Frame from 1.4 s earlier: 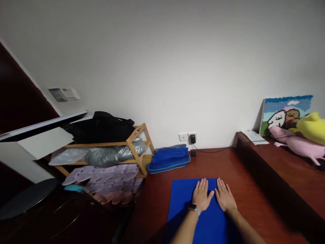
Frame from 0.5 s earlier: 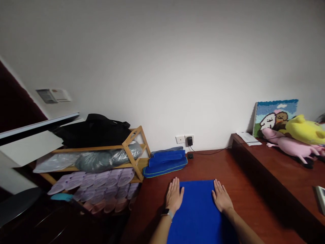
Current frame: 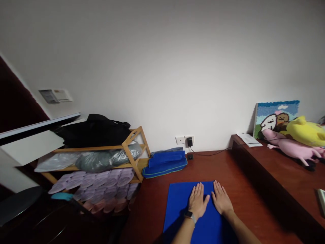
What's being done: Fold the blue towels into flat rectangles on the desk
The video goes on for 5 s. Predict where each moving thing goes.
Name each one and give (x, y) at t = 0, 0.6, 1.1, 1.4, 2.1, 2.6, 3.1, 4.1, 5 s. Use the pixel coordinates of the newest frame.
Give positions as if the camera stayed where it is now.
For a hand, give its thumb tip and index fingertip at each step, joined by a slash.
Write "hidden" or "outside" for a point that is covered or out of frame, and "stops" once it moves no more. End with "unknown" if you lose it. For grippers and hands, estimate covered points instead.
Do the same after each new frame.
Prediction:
left hand: (207, 195)/(203, 184) (181, 192)/(177, 182) (217, 209)/(214, 195) (198, 210)/(193, 196) (198, 215)/(195, 199) (203, 221)/(198, 204) (172, 224)/(168, 209) (193, 235)/(188, 216) (173, 238)/(171, 219)
right hand: (213, 192)/(214, 183) (214, 192)/(215, 183) (215, 207)/(214, 195) (216, 205)/(216, 194) (215, 212)/(215, 199) (216, 213)/(216, 200) (218, 218)/(218, 204) (220, 229)/(221, 213) (221, 237)/(220, 219)

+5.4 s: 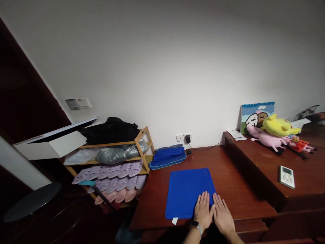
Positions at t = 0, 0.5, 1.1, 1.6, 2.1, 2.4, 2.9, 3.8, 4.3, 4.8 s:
left hand: (211, 205)/(209, 192) (175, 213)/(173, 201) (174, 216)/(172, 202) (203, 194)/(201, 182) (181, 191)/(177, 183) (176, 193)/(172, 184) (175, 193)/(172, 183) (178, 186)/(174, 180) (173, 188)/(170, 180) (178, 184)/(176, 176)
right hand: (213, 207)/(212, 196) (213, 207)/(213, 197) (210, 193)/(210, 185) (209, 191)/(209, 182) (209, 191)/(209, 183) (209, 189)/(209, 182) (206, 183)/(207, 176) (207, 184)/(207, 177) (205, 176)/(206, 170) (205, 176)/(206, 170)

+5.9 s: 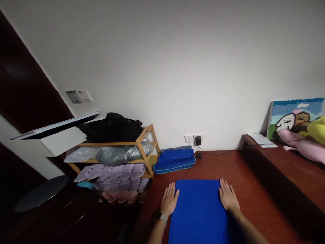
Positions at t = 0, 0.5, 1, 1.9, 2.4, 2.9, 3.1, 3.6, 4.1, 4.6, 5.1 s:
left hand: (178, 192)/(174, 184) (167, 203)/(167, 194) (166, 201)/(166, 193) (178, 210)/(177, 197) (171, 210)/(174, 198) (170, 208)/(172, 198) (183, 197)/(184, 189) (205, 189)/(202, 180) (179, 193)/(176, 184) (173, 200)/(174, 193) (173, 197)/(174, 191)
right hand: (220, 189)/(220, 180) (222, 192)/(222, 183) (225, 210)/(224, 197) (225, 210)/(224, 197) (220, 192)/(221, 184) (219, 187)/(220, 179) (219, 187)/(220, 179) (219, 187)/(220, 179) (219, 188)/(220, 180) (222, 191)/(223, 183) (221, 198)/(222, 188)

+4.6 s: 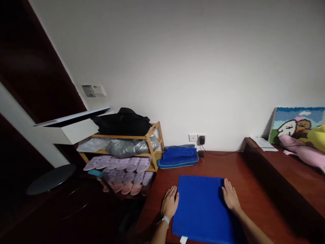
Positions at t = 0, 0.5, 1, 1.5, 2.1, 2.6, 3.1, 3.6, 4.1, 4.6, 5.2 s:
left hand: (177, 192)/(178, 186) (176, 189)/(177, 184) (215, 196)/(212, 184) (177, 198)/(175, 188) (176, 197)/(176, 188) (174, 195)/(175, 187) (223, 208)/(221, 195) (172, 205)/(169, 194) (170, 204)/(170, 194) (171, 201)/(170, 191) (199, 211)/(195, 198)
right hand: (223, 187)/(224, 180) (222, 193)/(223, 185) (222, 194)/(223, 185) (222, 195)/(223, 186) (226, 205)/(227, 195) (225, 206)/(225, 194) (226, 206)/(224, 194) (226, 206)/(224, 195) (226, 211)/(225, 199) (228, 215)/(227, 203) (228, 217)/(227, 203)

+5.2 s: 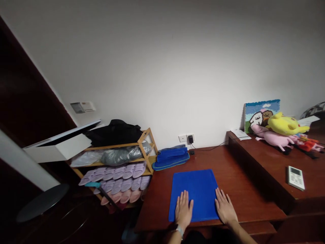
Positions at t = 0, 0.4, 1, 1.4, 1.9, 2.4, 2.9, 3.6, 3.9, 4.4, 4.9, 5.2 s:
left hand: (191, 201)/(187, 191) (170, 205)/(169, 195) (170, 205)/(170, 196) (169, 206)/(169, 196) (169, 205)/(169, 196) (192, 186)/(191, 178) (195, 179)/(193, 171) (173, 190)/(172, 184) (173, 190)/(172, 184) (173, 189)/(172, 184) (208, 183)/(207, 176) (198, 186)/(195, 177)
right hand: (216, 200)/(215, 190) (216, 200)/(216, 191) (212, 187)/(213, 180) (210, 179)/(211, 172) (210, 178)/(210, 172) unknown

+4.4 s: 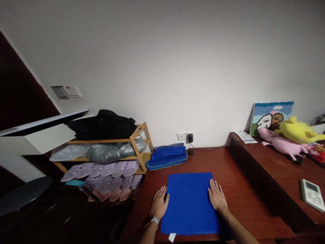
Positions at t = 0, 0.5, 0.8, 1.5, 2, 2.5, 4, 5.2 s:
left hand: (168, 193)/(167, 186) (207, 189)/(206, 180) (195, 191)/(193, 181) (165, 197)/(166, 188) (164, 197)/(167, 188) (163, 196)/(166, 188) (168, 196)/(168, 186) (205, 191)/(205, 181)
right hand: (209, 188)/(210, 180) (210, 189)/(209, 180) (210, 188)/(210, 180) (210, 189)/(210, 181) (209, 181)/(210, 174) (208, 180)/(209, 173) (208, 181)/(209, 174) (210, 190)/(211, 181)

